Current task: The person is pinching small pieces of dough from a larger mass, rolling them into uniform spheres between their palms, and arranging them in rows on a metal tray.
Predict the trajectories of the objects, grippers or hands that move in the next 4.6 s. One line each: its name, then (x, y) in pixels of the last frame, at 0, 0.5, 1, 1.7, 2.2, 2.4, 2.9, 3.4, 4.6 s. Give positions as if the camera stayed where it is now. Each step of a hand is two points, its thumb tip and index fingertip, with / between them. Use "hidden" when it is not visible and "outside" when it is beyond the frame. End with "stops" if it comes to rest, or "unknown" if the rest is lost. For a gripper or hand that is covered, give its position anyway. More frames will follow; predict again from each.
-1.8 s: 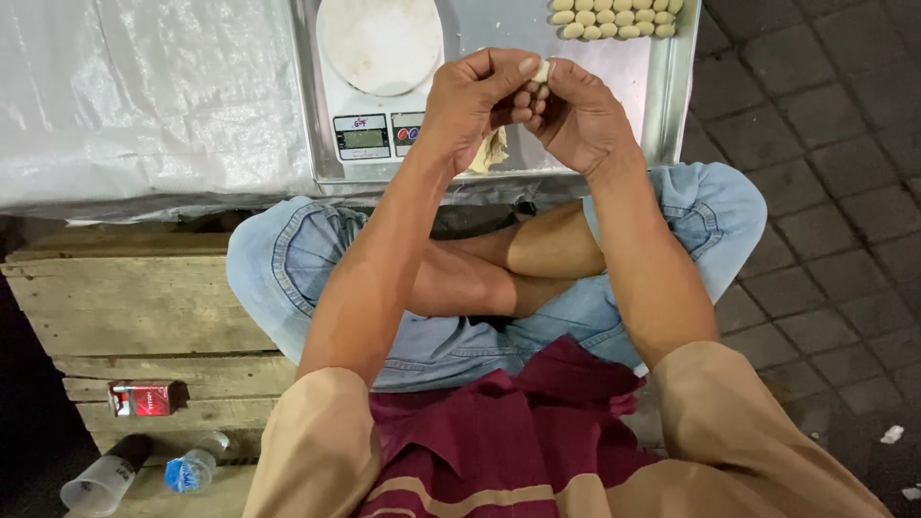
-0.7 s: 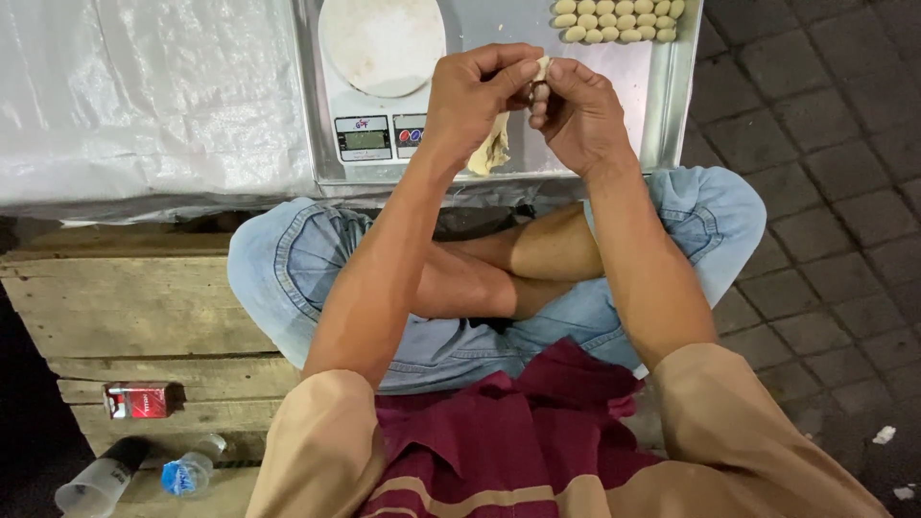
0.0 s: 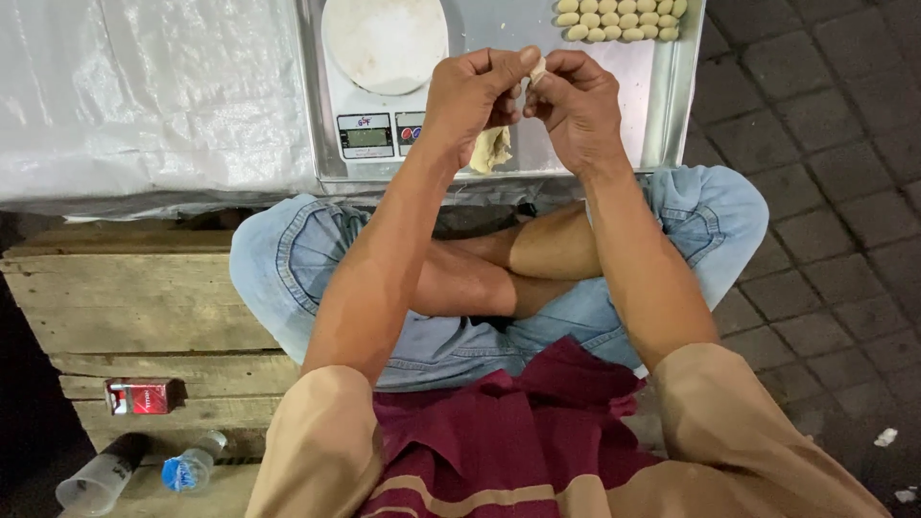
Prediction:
small dough piece: (537, 69) (535, 65) (529, 66) (529, 65) (544, 80) (549, 85) (568, 85) (579, 89) hidden
left hand: (537, 53)/(522, 79) (530, 49)/(546, 38) (540, 69)/(533, 81) (520, 76)/(520, 21) (518, 63)/(515, 23) (508, 58)/(509, 21) (572, 111)/(589, 93) outside (329, 324)/(267, 318)
right hand: (536, 80)/(540, 63) (535, 68)/(530, 84) (559, 44)/(526, 100) (538, 68)/(532, 45) (551, 55)/(539, 52) (562, 51)/(552, 62) (577, 68)/(566, 64) (590, 82)/(577, 98) (619, 134)/(609, 134)

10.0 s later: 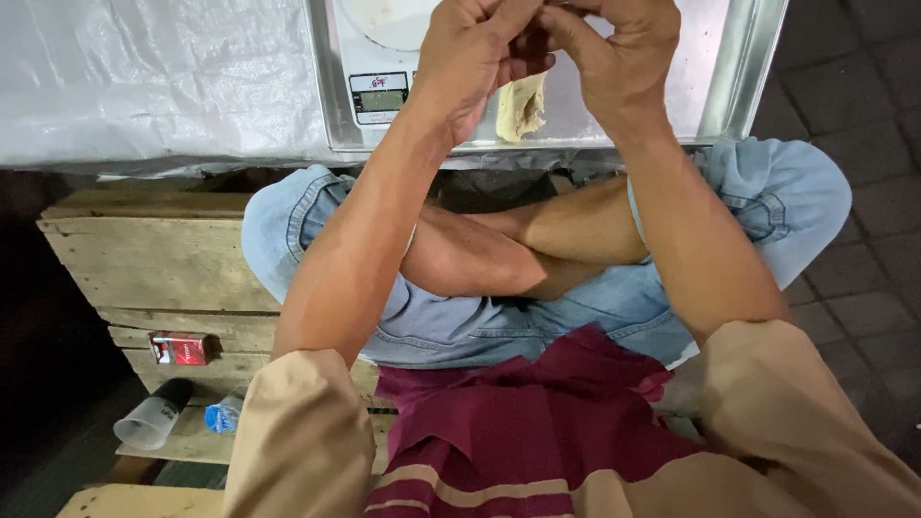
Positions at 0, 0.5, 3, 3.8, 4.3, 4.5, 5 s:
left hand: outside/(539, 21) (558, 10)/(540, 35) (545, 40)/(562, 52) (518, 63)/outside (542, 33)/(579, 57) outside (552, 25)/(591, 25)
right hand: (538, 6)/(541, 10) (594, 4)/(603, 36) (556, 62)/outside (540, 103)/outside (553, 126)/outside (525, 171)/outside (586, 72)/outside

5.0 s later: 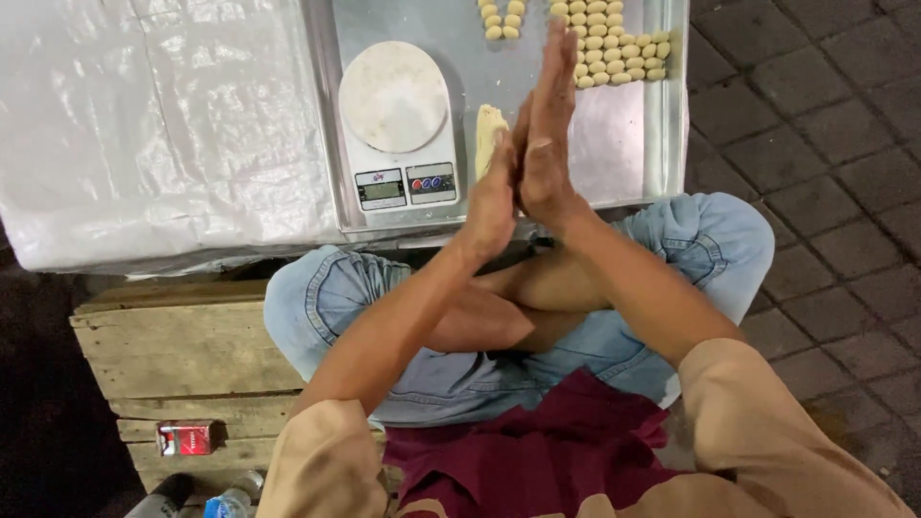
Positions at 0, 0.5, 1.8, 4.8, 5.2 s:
long lump of dough: (488, 138) (488, 138) (488, 138) (504, 194) (496, 166)
left hand: (501, 126)/(534, 124) (486, 126)/(513, 107) (408, 74)/(426, 57) (479, 142)/(484, 151) (483, 150)/(483, 148)
right hand: (526, 154)/(546, 52) (506, 179)/(517, 74) (565, 79)/(550, 71) (502, 146)/(517, 138) (505, 133)/(526, 130)

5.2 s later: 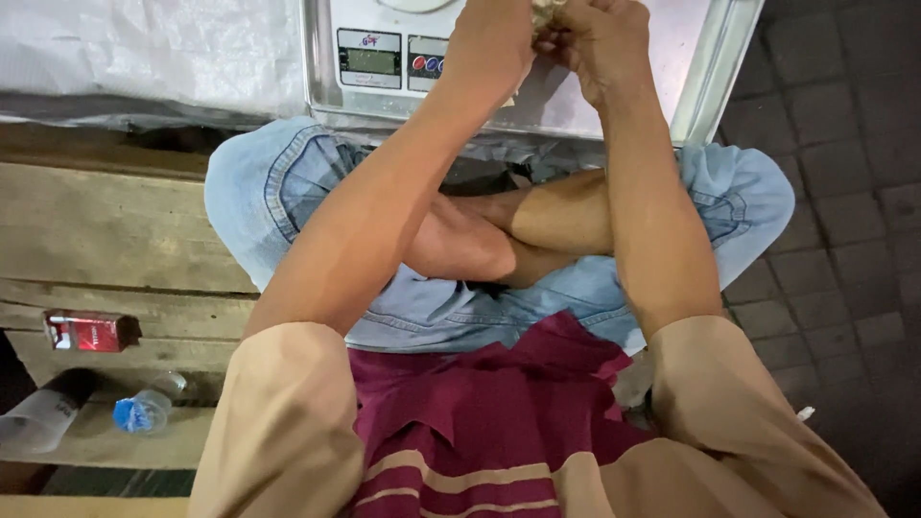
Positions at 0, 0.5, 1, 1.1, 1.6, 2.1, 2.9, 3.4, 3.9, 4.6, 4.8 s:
small dough piece: (544, 9) outside outside outside outside outside (574, 0) outside outside outside outside
left hand: (512, 39)/(515, 36) (559, 12)/(567, 9) outside outside outside/(567, 5) outside (608, 5)/outside outside outside outside outside
right hand: (554, 19)/(584, 21) outside/(566, 0) (611, 23)/(589, 16) (593, 45)/(579, 35) (581, 2)/outside (591, 4)/outside outside outside outside stops

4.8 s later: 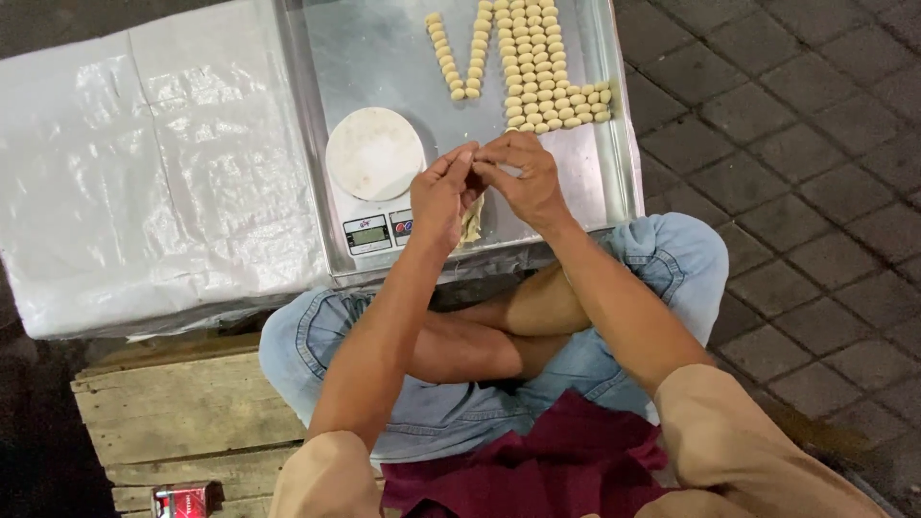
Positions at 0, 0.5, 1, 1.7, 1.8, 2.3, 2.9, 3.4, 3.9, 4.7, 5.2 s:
small dough piece: (473, 158) hidden hidden hidden hidden hidden (487, 182) (581, 143) (571, 177) (596, 128) (589, 130)
long lump of dough: (472, 216) (472, 216) (472, 216) (472, 216) (472, 216) (472, 216) (472, 216) (472, 216) (472, 216) (472, 216) (468, 173)
left hand: (464, 159)/(472, 151) (478, 170)/(533, 165) (450, 244)/(428, 160) (461, 172)/(490, 159) (432, 164)/(481, 143) (454, 166)/(495, 148) (434, 156)/(486, 140) (433, 147)/(463, 138) (444, 147)/(457, 140) (437, 147)/(447, 139) (479, 188)/(456, 176)
right hand: (474, 164)/(473, 154) (516, 184)/(526, 86) (443, 196)/(480, 102) (441, 182)/(456, 101) (417, 211)/(431, 131) (459, 187)/(474, 99) (474, 187)/(468, 179) (611, 124)/(605, 122) (572, 172)/(578, 163) (607, 120)/(611, 122) (494, 162)/(483, 136)

